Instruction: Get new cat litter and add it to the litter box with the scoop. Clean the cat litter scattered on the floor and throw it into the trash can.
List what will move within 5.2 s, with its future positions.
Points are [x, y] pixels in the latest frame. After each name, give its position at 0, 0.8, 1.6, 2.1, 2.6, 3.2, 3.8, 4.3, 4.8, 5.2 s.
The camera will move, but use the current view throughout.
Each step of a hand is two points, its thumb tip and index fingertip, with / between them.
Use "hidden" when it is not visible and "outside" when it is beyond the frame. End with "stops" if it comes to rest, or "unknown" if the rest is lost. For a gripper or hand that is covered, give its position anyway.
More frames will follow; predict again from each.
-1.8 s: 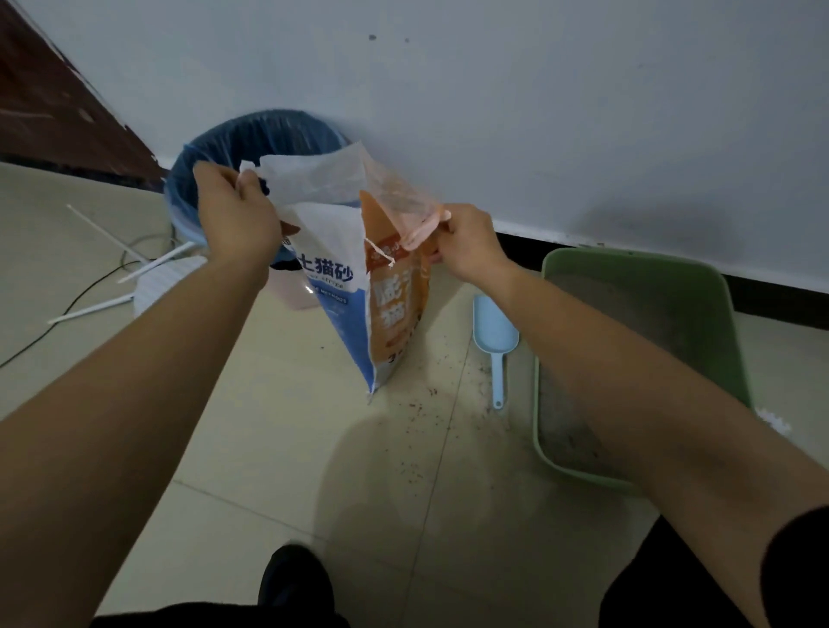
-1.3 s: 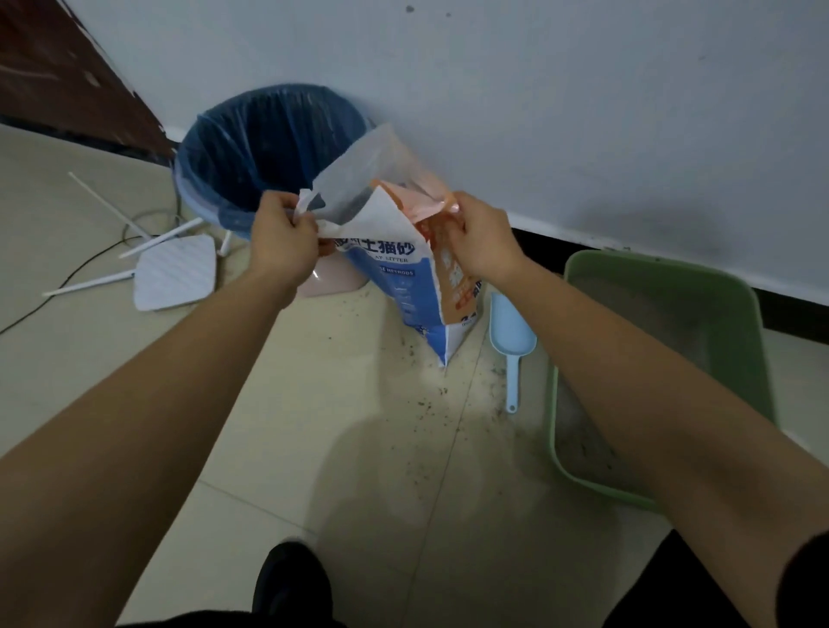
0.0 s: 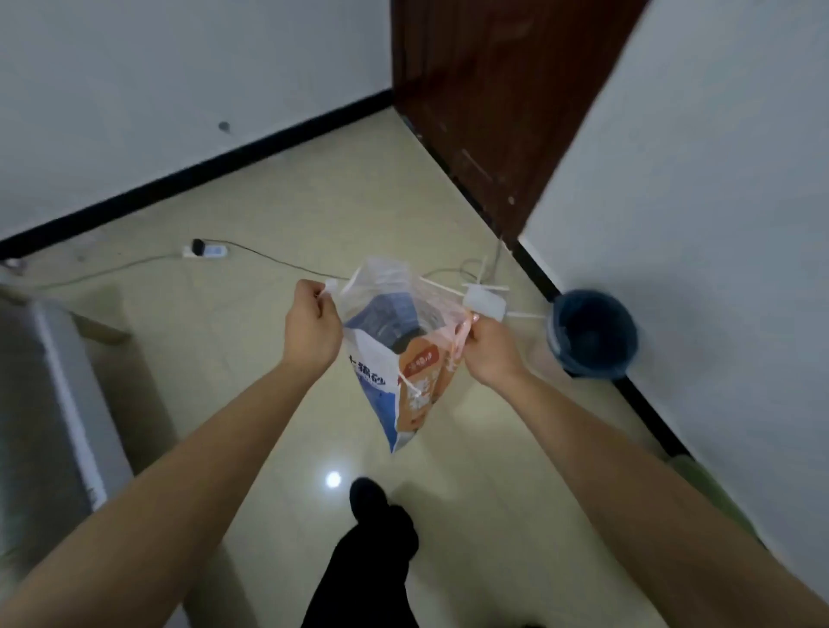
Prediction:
orange, white and blue cat litter bag: [396, 352] outside outside [40, 154] [31, 144] outside hidden hidden hidden hidden
left hand: [322, 294]/[325, 297] outside outside [45, 186]/[42, 164] [23, 165]/[25, 165] outside [343, 138]/[390, 84] [821, 397]/outside outside [726, 511]/[720, 483]
right hand: [456, 331]/[455, 338] [55, 79]/[63, 93] [54, 150]/[65, 156] [91, 179]/[98, 186] [79, 156]/[81, 164] [80, 6]/outside [480, 315]/[568, 327] outside outside [738, 584]/[751, 577]

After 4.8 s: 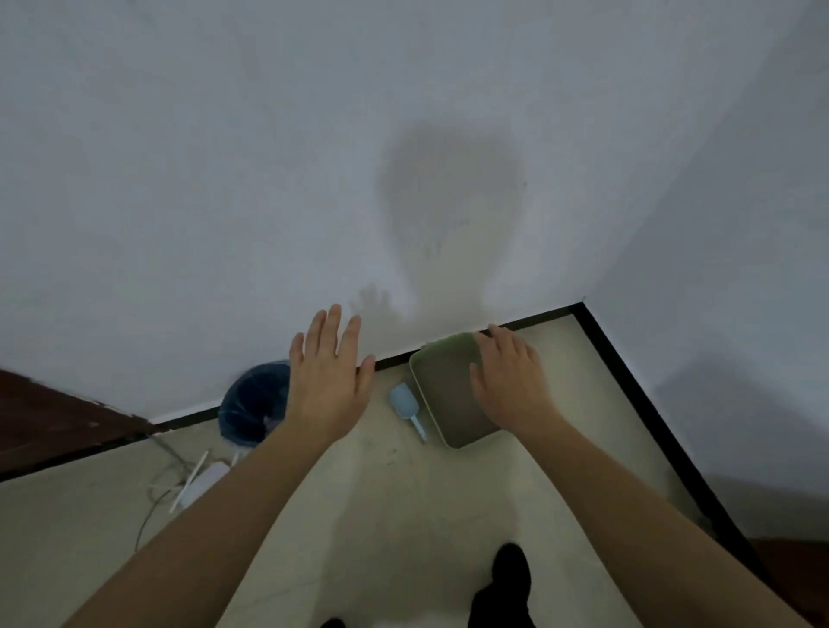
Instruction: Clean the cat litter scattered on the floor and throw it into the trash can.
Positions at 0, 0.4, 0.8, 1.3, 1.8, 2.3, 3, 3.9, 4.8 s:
light blue plastic scoop: [407, 407] [407, 407] [407, 407] [399, 399] [356, 402] stops
small bunch of gray litter granules: hidden hidden [394, 457] [394, 457] [394, 457] [394, 457] [396, 457] [404, 466] [415, 474]
left hand: [368, 354]/[350, 321] [411, 411]/[395, 397] [404, 468]/[394, 454] [372, 437]/[361, 427] [361, 445]/[347, 437] [350, 439]/[332, 429] [379, 445]/[371, 432] [394, 444]/[389, 428] [429, 451]/[430, 435]
right hand: [474, 366]/[480, 336] [467, 420]/[466, 403] [440, 475]/[438, 459] [412, 418]/[413, 410] [378, 407]/[372, 395] [395, 384]/[399, 371] [410, 447]/[407, 433] [414, 458]/[413, 440] [464, 448]/[474, 443]

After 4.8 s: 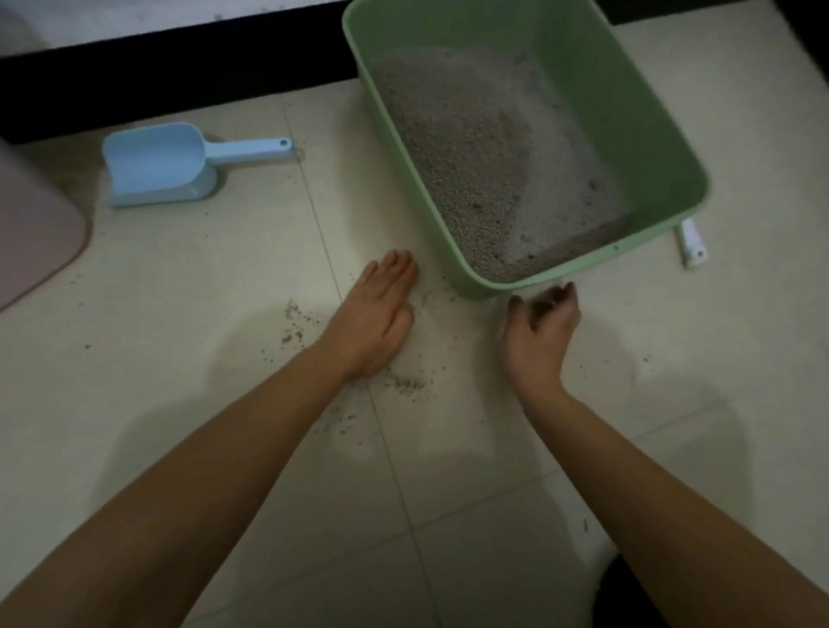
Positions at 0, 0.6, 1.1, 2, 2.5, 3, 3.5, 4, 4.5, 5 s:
small bunch of gray litter granules: [369, 369] [375, 375] [399, 376] [375, 364] [371, 372] [393, 378] [435, 393] [418, 399] [402, 406] [385, 413]
left hand: [408, 303]/[410, 265] [374, 298]/[373, 257] [384, 363]/[380, 316] [314, 387]/[309, 328] [179, 314]/[153, 280] [365, 365]/[366, 311] [412, 384]/[386, 331] [265, 328]/[258, 303] [272, 360]/[269, 314] [343, 313]/[334, 263]
right hand: [513, 294]/[538, 284] [541, 306]/[548, 285] [414, 357]/[436, 308] [369, 314]/[375, 263] [419, 389]/[424, 335] [448, 377]/[457, 327] [556, 354]/[589, 325] [361, 418]/[370, 357] [348, 422]/[338, 358] [438, 374]/[456, 305]

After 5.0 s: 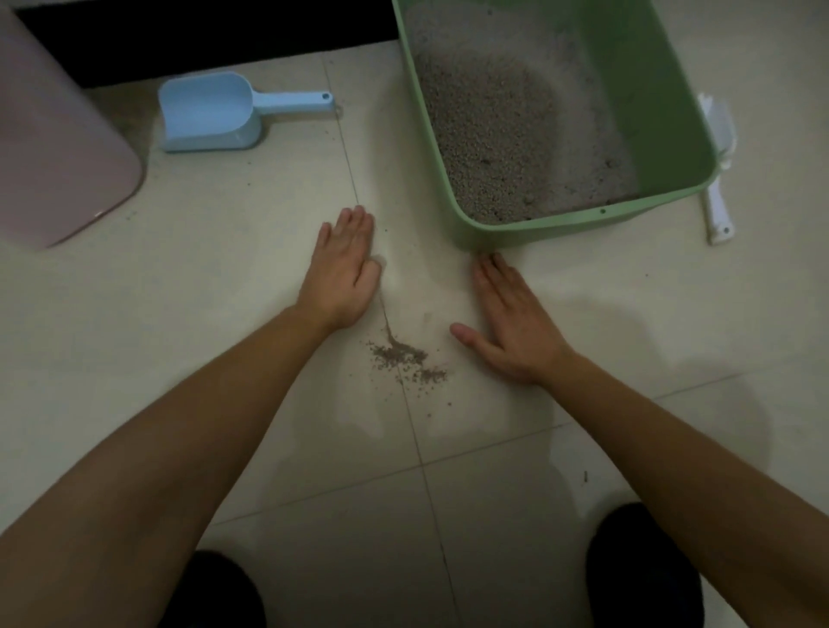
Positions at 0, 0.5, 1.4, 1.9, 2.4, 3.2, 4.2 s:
left hand: [373, 259]/[365, 215] [300, 304]/[299, 261] [342, 379]/[341, 320] [365, 399]/[364, 341] [338, 370]/[335, 320] [373, 379]/[366, 353] [346, 310]/[342, 317]
right hand: [458, 324]/[478, 263] [392, 366]/[407, 296] [433, 397]/[480, 323] [383, 400]/[406, 332] [400, 385]/[397, 321] [427, 331]/[422, 331] [423, 295]/[421, 297]

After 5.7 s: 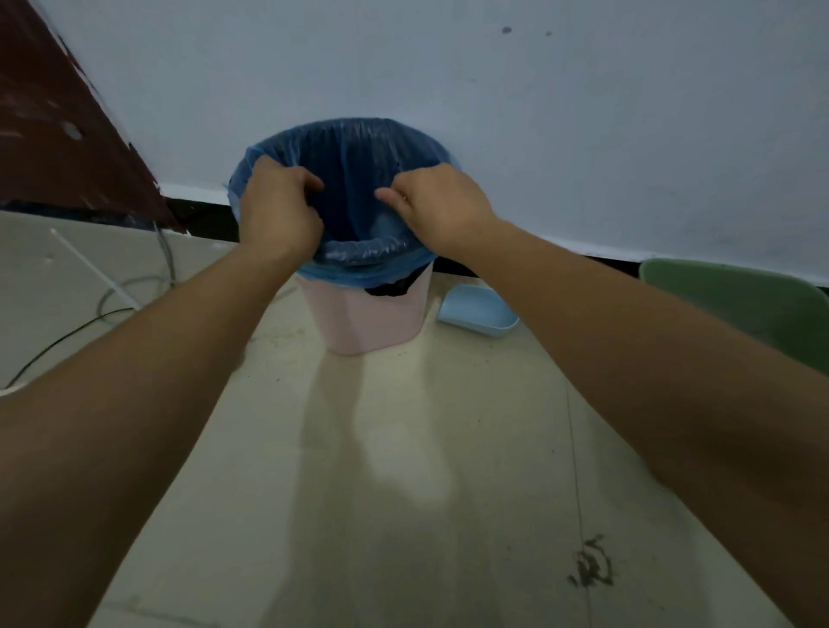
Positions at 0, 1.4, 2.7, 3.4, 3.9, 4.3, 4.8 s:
small bunch of gray litter granules: [592, 563] [592, 563] [574, 565] [603, 583] [599, 579] [589, 578] [589, 578]
left hand: [305, 200]/[314, 176] [505, 455]/[511, 411] [545, 564]/[541, 539] [601, 597]/[583, 564] [574, 572]/[574, 567] [465, 251]/[458, 255] [321, 191]/[308, 204]
right hand: [388, 189]/[411, 216] [602, 518]/[592, 501] [594, 579]/[589, 573] [660, 574]/[655, 569] [650, 559]/[643, 556] [573, 307]/[565, 311] [381, 190]/[410, 221]

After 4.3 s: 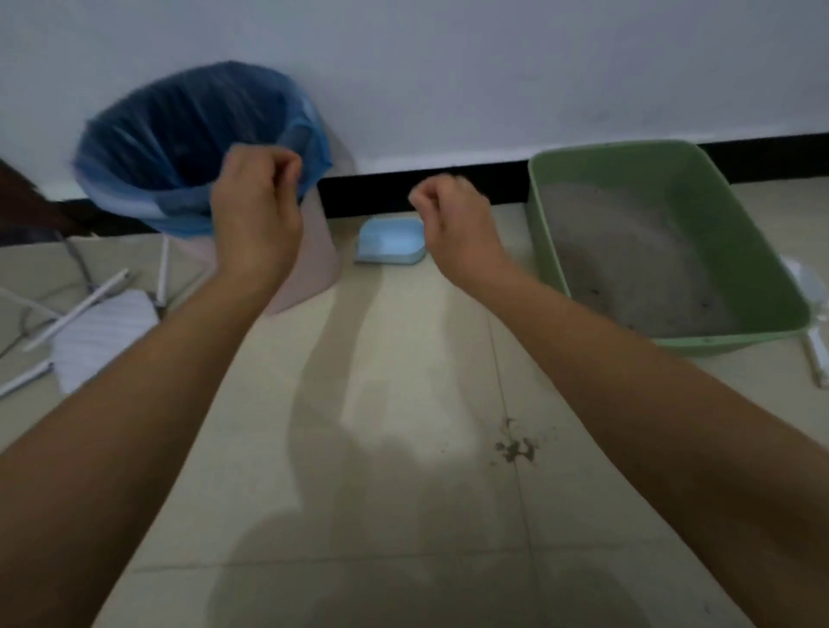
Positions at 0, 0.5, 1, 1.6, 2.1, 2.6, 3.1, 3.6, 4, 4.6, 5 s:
left hand: [285, 164]/[288, 172] [158, 144]/[154, 161] [145, 143]/[147, 141] [340, 239]/[354, 199] [438, 414]/[438, 391] [462, 435]/[456, 401] [458, 434]/[457, 400] [448, 435]/[446, 411] [416, 386]/[413, 361] [139, 150]/[149, 155] [156, 153]/[160, 174]
right hand: [424, 202]/[423, 209] [221, 131]/[255, 156] [257, 138]/[239, 148] [445, 300]/[437, 300] [482, 505]/[493, 435] [500, 492]/[534, 425] [501, 461]/[507, 426] [514, 465]/[506, 452] [528, 373]/[522, 369] [244, 91]/[241, 115] [261, 142]/[257, 150]

